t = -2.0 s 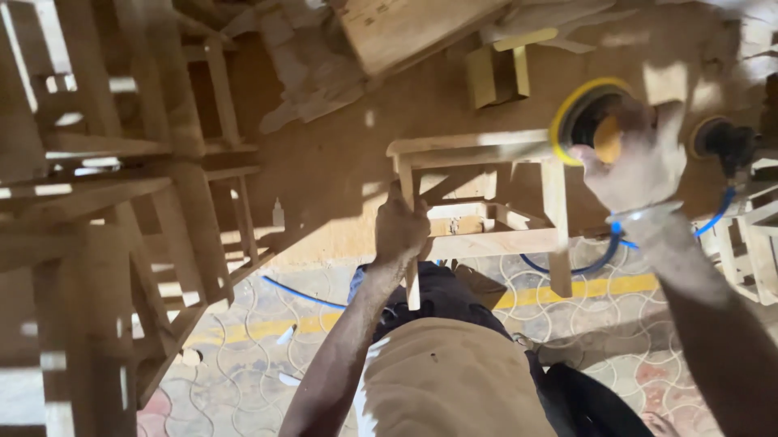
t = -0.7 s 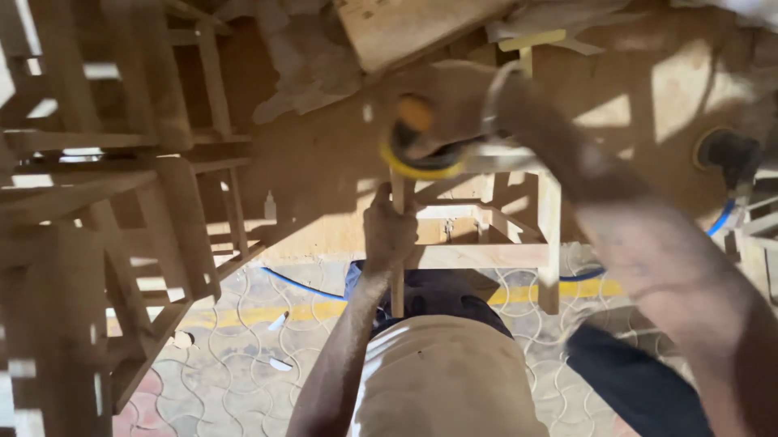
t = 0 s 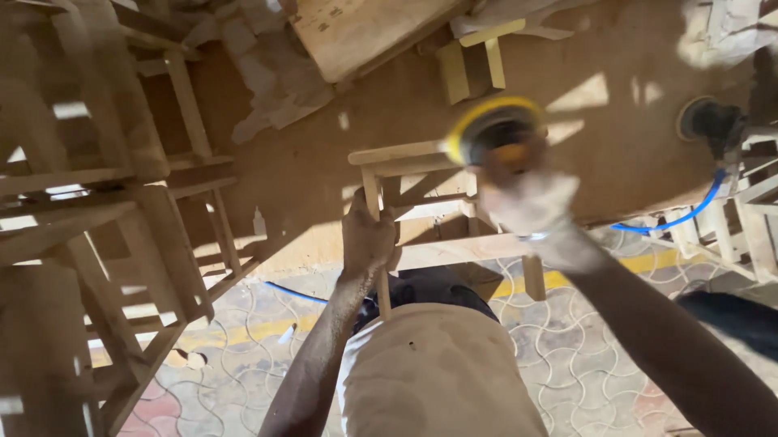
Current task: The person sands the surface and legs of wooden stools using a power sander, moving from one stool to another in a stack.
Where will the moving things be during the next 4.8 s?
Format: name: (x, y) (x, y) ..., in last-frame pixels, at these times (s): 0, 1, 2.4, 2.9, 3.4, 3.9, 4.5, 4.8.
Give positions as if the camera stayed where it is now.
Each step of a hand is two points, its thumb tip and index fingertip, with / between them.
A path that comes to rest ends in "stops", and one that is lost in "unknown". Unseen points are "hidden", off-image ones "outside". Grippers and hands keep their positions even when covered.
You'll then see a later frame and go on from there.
yellow and orange power sander: (498, 137) (456, 150) (536, 169) (474, 247) (466, 239) (399, 243) (436, 227) (441, 194)
pale wooden stool: (444, 212) (442, 212) (434, 196) (450, 194) (463, 199) (467, 193) (462, 188) (471, 187)
left hand: (387, 204)/(373, 184) (391, 210)/(377, 192) (375, 197)/(365, 202) (387, 194)/(374, 180) (398, 183)/(388, 179) (395, 180)/(387, 162) (397, 187)/(386, 185) (405, 186)/(389, 180)
right hand: (477, 171)/(482, 154) (449, 175)/(456, 161) (537, 175)/(548, 142) (465, 257)/(471, 238) (459, 252)/(474, 227) (395, 266)/(394, 239) (424, 233)/(430, 209) (429, 212)/(440, 193)

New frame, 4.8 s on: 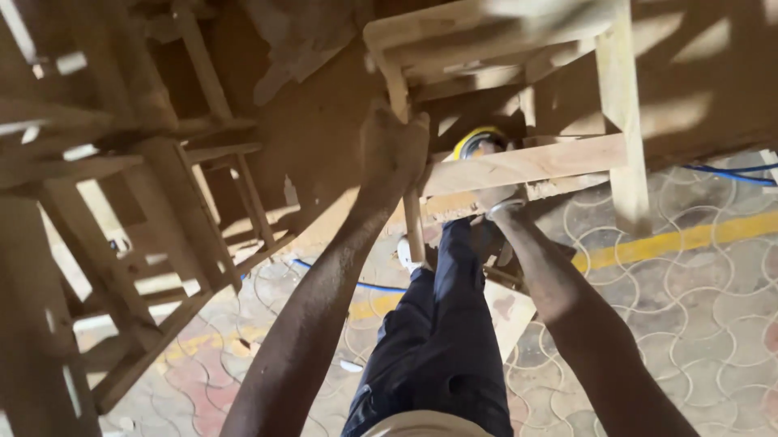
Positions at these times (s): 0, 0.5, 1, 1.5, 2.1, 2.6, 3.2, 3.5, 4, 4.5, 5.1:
yellow and orange power sander: (481, 148) (471, 150) (500, 218) (633, 270) (616, 189) (381, 229) (446, 150) (573, 122) (597, 58) (355, 141) (665, 76)
pale wooden stool: (511, 103) (494, 98) (498, 87) (507, 122) (475, 168) (469, 163) (481, 166) (481, 164) (475, 172) (480, 171) (477, 164)
left hand: (419, 116)/(400, 113) (415, 102)/(400, 107) (502, 89)/(469, 82) (450, 113)/(450, 108) (404, 164)/(392, 163) (326, 220)/(372, 210) (375, 190)/(393, 191) (402, 181)/(384, 180) (402, 195)/(381, 187) stops
right hand: (468, 172)/(480, 147) (458, 168)/(463, 152) (492, 231)/(510, 198) (614, 276)/(666, 269) (598, 213)/(658, 168) (394, 255)/(375, 216) (435, 162)/(451, 104) (554, 139)/(603, 80) (565, 96)/(618, 42) (349, 141)/(342, 105) (651, 89)/(687, 30)

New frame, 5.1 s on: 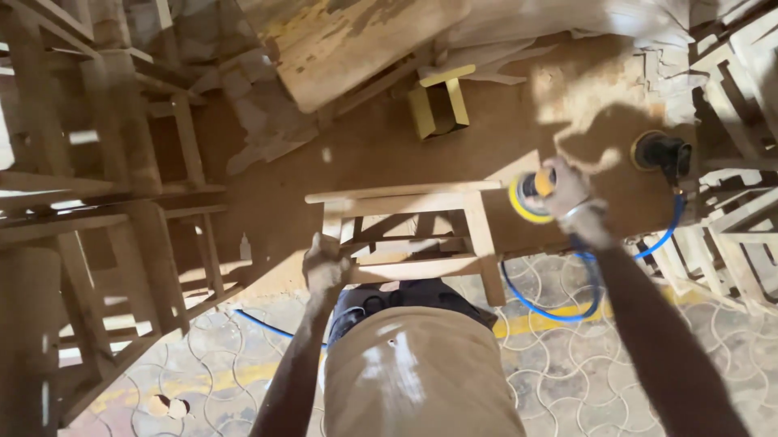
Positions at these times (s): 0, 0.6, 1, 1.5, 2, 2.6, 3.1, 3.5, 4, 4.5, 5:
yellow and orange power sander: (534, 194) (493, 207) (457, 224) (452, 221) (496, 227) (465, 259) (522, 211) (523, 195) (534, 213) stops
pale wooden stool: (410, 237) (413, 236) (419, 231) (422, 228) (418, 238) (420, 235) (419, 237) (418, 241) (426, 229) (426, 201) (437, 209)
left hand: (348, 253)/(335, 245) (346, 246)/(331, 245) (349, 249)/(335, 245) (352, 250)/(335, 244) (350, 250)/(336, 246) (353, 249)/(339, 241) (361, 251)/(345, 247) (355, 249)/(342, 250) (363, 232)/(347, 229) (369, 248)/(366, 238) (382, 253)/(384, 236)
right hand: (525, 201)/(545, 168) (481, 230)/(479, 210) (474, 236)/(466, 218) (476, 231)/(468, 214) (494, 231)/(489, 214) (471, 275)/(470, 259) (519, 218)/(526, 198) (508, 207)/(513, 209) (501, 229)/(497, 203) (519, 205)/(504, 190) (460, 262)/(448, 243)

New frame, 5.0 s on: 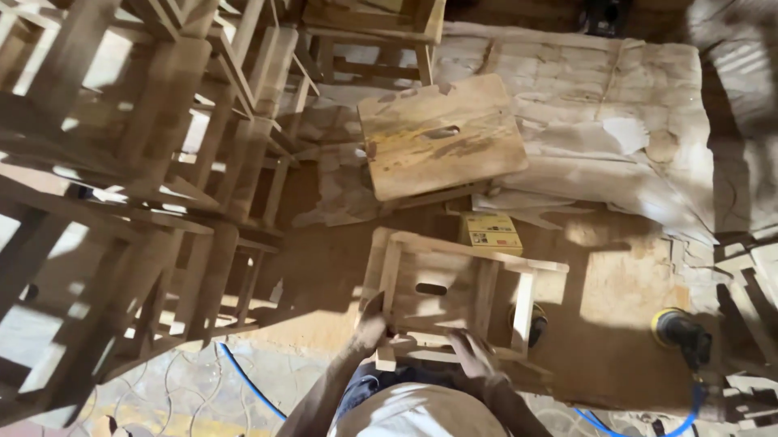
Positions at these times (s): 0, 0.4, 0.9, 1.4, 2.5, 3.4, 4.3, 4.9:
yellow and orange power sander: (532, 324) (532, 324) (532, 324) hidden hidden hidden (503, 310) (498, 347)
pale wooden stool: (452, 297) (469, 294) (563, 135) outside hidden hidden hidden hidden
wooden stool with stained seat: (442, 137) (442, 137) (442, 137) (442, 137) (442, 137) (442, 137) (431, 123) (540, 119)
left hand: (391, 316)/(398, 303) (413, 318)/(414, 312) (373, 280)/(372, 254) (311, 296)/(309, 293) (292, 254)/(284, 250) (294, 265)/(286, 257) (355, 168)/(350, 154) (410, 186)/(422, 149)
right hand: (457, 354)/(452, 332) (482, 366)/(480, 342) (609, 264)/(611, 252) (425, 109)/(425, 91) (336, 22)/outside (459, 177)/(471, 141) (482, 323)/(519, 321) (489, 356)/(517, 348)

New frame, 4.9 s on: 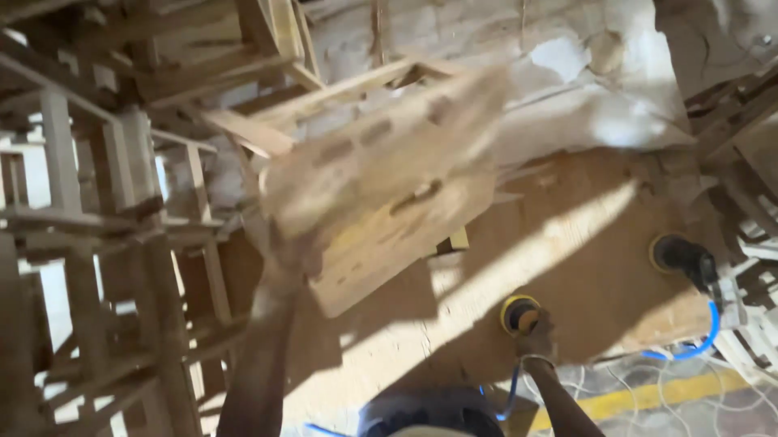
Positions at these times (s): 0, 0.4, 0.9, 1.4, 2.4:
yellow and orange power sander: (521, 317) (562, 377) outside outside (456, 378)
wooden stool with stained seat: (383, 188) outside (416, 407) (382, 395) (402, 401)
left hand: (323, 256)/(314, 204) outside (365, 370)/(366, 363) (362, 385)/(362, 368) (387, 404)/(383, 385)
right hand: (518, 327)/(541, 304) (557, 389)/(578, 382) outside outside (456, 414)/(453, 375)

